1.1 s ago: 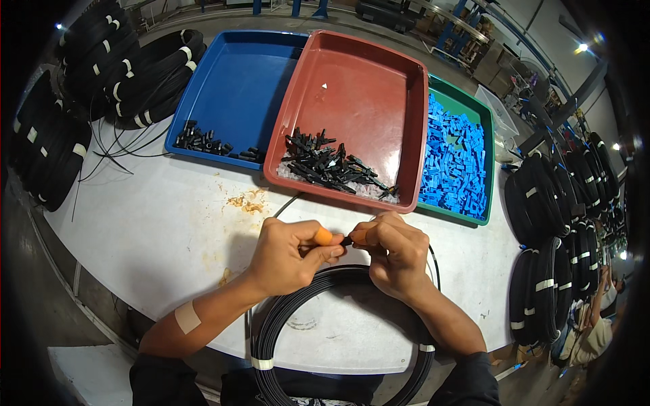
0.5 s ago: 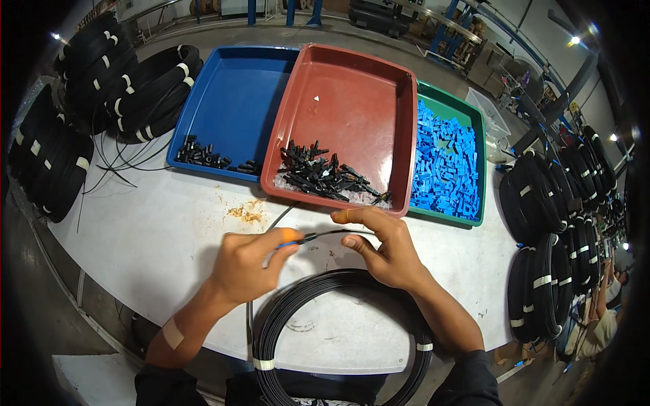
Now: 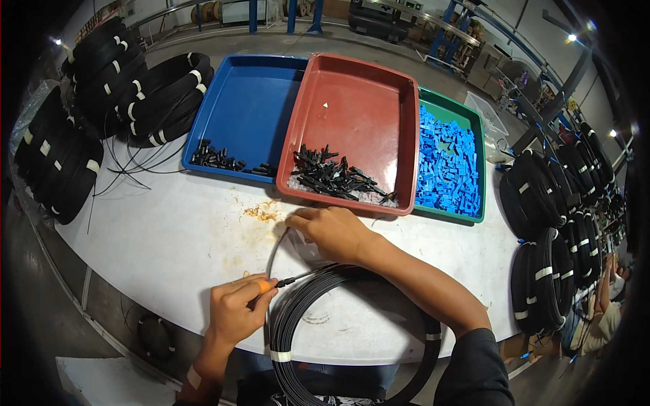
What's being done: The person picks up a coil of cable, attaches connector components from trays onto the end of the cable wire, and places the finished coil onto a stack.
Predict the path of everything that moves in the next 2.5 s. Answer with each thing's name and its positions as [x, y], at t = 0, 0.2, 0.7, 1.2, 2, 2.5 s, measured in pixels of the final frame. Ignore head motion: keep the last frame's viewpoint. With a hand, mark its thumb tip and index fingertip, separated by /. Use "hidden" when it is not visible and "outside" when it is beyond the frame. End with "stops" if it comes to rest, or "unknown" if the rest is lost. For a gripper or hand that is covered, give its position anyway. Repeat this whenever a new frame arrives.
black cable coil with white tape and connectors: [354, 341] [355, 340] [355, 337] [366, 332] [534, 299] [547, 283]
left hand: [272, 289]/[273, 282] [263, 290]/[262, 286] [268, 301]/[271, 296] [310, 351]/[285, 300] [520, 240]/[541, 213] [550, 241]/[565, 231]
right hand: [309, 240]/[294, 226] [332, 250]/[323, 238] [397, 285]/[399, 253] [400, 335]/[419, 291] [558, 332]/[573, 309] [563, 315]/[572, 307]

